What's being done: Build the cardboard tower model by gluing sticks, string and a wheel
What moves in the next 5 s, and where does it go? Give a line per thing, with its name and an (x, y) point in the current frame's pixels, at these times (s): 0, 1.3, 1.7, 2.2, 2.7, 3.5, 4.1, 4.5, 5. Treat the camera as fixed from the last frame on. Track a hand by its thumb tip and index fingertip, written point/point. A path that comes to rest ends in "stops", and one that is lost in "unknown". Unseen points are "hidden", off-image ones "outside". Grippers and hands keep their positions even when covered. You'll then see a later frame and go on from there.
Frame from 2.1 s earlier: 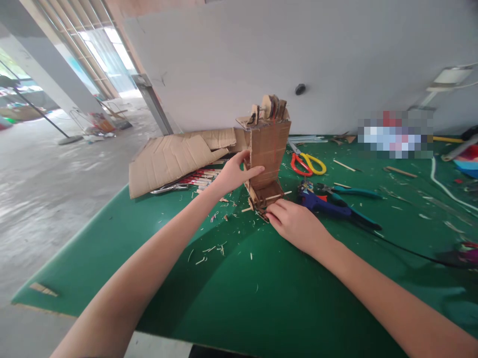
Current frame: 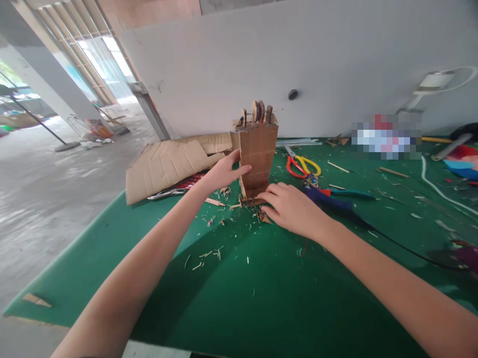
left hand: (251, 167)/(253, 156) (251, 168)/(253, 157) (251, 167)/(252, 158) (251, 168)/(252, 158) (250, 168)/(253, 157) (250, 168)/(252, 158) (251, 168)/(246, 156) (254, 167)/(244, 156) (257, 161)/(240, 160)
right hand: (267, 204)/(262, 198) (255, 204)/(254, 200) (256, 204)/(254, 199) (257, 204)/(255, 199) (259, 203)/(255, 201) (257, 201)/(259, 202) (280, 201)/(280, 205) (318, 195)/(310, 195) (328, 199)/(329, 189)

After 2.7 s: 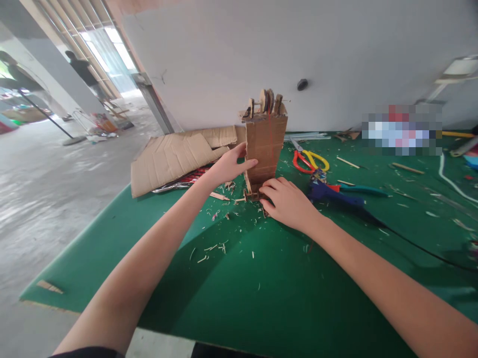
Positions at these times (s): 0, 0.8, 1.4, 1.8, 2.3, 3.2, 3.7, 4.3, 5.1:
cardboard tower model: (264, 146) (264, 145) (262, 145) (262, 144) (255, 144) (250, 148) stops
blue hot glue gun: (336, 196) (336, 196) (336, 196) (336, 196) (332, 195) (333, 203) (318, 208) stops
left hand: (257, 161)/(259, 150) (257, 161)/(258, 151) (257, 161)/(252, 148) (260, 160)/(250, 149) (264, 154)/(245, 153) stops
right hand: (264, 197)/(261, 195) (262, 196)/(264, 196) (288, 196)/(287, 200) (328, 190)/(318, 189) (337, 194)/(338, 184) (320, 216)/(324, 220) (311, 220)/(321, 223) (312, 222)/(323, 224) (311, 221)/(318, 222)

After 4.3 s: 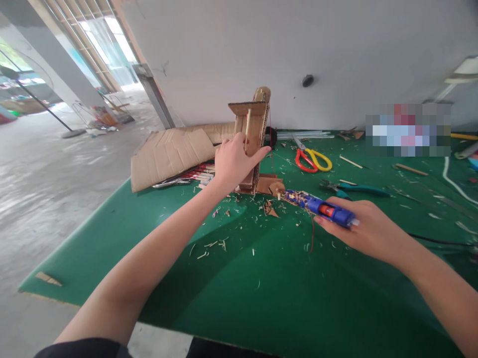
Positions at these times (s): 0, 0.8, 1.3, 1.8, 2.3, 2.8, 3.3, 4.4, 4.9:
cardboard tower model: (254, 143) (254, 143) (253, 143) (254, 142) (254, 142) (254, 142) (255, 142) (271, 138) (270, 140)
blue hot glue gun: (321, 208) (321, 208) (326, 208) (323, 208) (318, 209) (317, 209) (334, 208) (327, 205) (325, 202)
left hand: (268, 149)/(251, 149) (267, 148)/(249, 150) (268, 148)/(249, 150) (268, 149)/(250, 151) (269, 149)/(251, 150) (269, 149)/(251, 150) (269, 150)/(253, 149) (259, 153)/(253, 140) (214, 174)/(216, 174)
right hand: (315, 220)/(326, 223) (314, 220)/(321, 221) (317, 220)/(323, 223) (317, 220)/(321, 222) (313, 221)/(321, 224) (313, 222)/(322, 226) (328, 218)/(323, 204) (331, 211)/(328, 195) (335, 206)/(326, 193)

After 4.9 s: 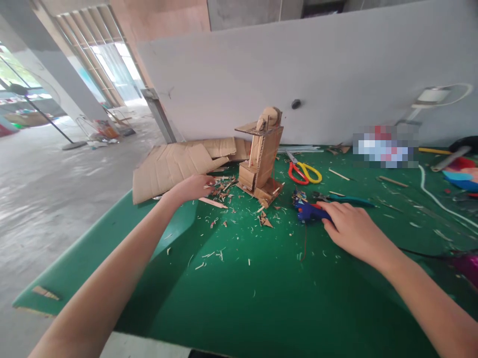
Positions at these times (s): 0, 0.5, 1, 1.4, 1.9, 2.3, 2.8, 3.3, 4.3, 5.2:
red and yellow scissors: (300, 170) (300, 170) (300, 170) (300, 170) (300, 170) (303, 169) (351, 196) (324, 247) (279, 212) (268, 196)
wide cardboard sheet: (170, 169) (170, 169) (170, 169) (164, 168) (165, 160) (165, 191) (164, 210) (148, 216) (130, 219) (134, 227)
left hand: (213, 186)/(215, 186) (218, 186)/(219, 188) (219, 171)/(219, 161) (215, 171)/(217, 163) (215, 157)/(216, 144) (236, 180)/(235, 161) (246, 214)/(247, 197) (238, 190)/(237, 180) (222, 192)/(222, 182) (217, 187)/(214, 193)
right hand: (324, 217)/(316, 205) (339, 211)/(340, 203) (355, 225)/(346, 198) (351, 218)/(340, 192) (310, 179)/(311, 174) (301, 174)/(307, 164) (337, 201)/(355, 211) (325, 272)/(324, 268) (272, 229)/(290, 235) (259, 209)/(273, 220)

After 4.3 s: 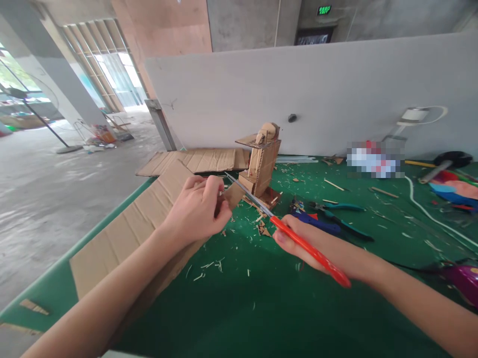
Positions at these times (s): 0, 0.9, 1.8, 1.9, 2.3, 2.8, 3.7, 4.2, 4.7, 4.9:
red and yellow scissors: (279, 223) (268, 207) (278, 233) (277, 233) (273, 234) (284, 238) (320, 226) (301, 243) (297, 245) (297, 247)
wide cardboard sheet: (140, 231) (141, 238) (155, 234) (154, 234) (150, 239) (147, 239) (172, 208) stops
small cardboard piece: hidden hidden hidden hidden hidden (239, 221) (243, 214) (260, 206) (257, 209) (257, 210)
left hand: (224, 202)/(224, 193) (219, 197)/(215, 202) (235, 204)/(230, 194) (234, 205)/(230, 194) (230, 206)/(224, 196) (221, 197)/(220, 189) (247, 219)/(250, 218) (259, 209)/(256, 210) (259, 214)/(257, 216) (260, 216)/(257, 218)
right hand: (273, 240)/(290, 245) (259, 219)/(273, 230) (272, 248)/(294, 255) (272, 247)/(293, 256) (265, 244)/(292, 260) (275, 249)/(299, 261) (315, 242)/(304, 234) (292, 261)/(294, 242) (288, 267)/(293, 246) (290, 266)/(297, 252)

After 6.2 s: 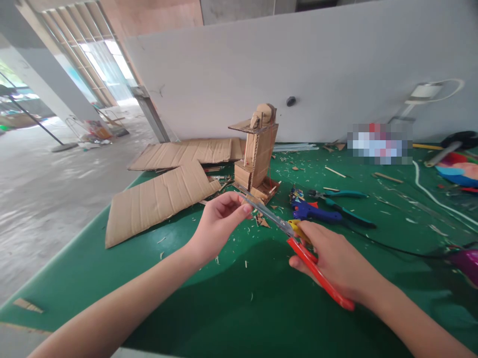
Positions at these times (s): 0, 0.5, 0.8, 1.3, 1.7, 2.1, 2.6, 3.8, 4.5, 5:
left hand: (253, 205)/(252, 207) (248, 202)/(247, 192) (251, 204)/(245, 200) (252, 207)/(246, 205) (254, 209)/(252, 208) (255, 209)/(251, 209) (252, 207)/(248, 206) (255, 209)/(252, 212) (253, 208)/(251, 209) (253, 210)/(244, 204)
right hand: (287, 255)/(298, 245) (286, 250)/(313, 251) (289, 250)/(304, 245) (287, 255)/(294, 240) (287, 254)/(295, 243) (286, 250)/(299, 245) (284, 248)/(308, 251) (287, 253)/(292, 236) (287, 253)/(291, 237) (285, 253)/(296, 243)

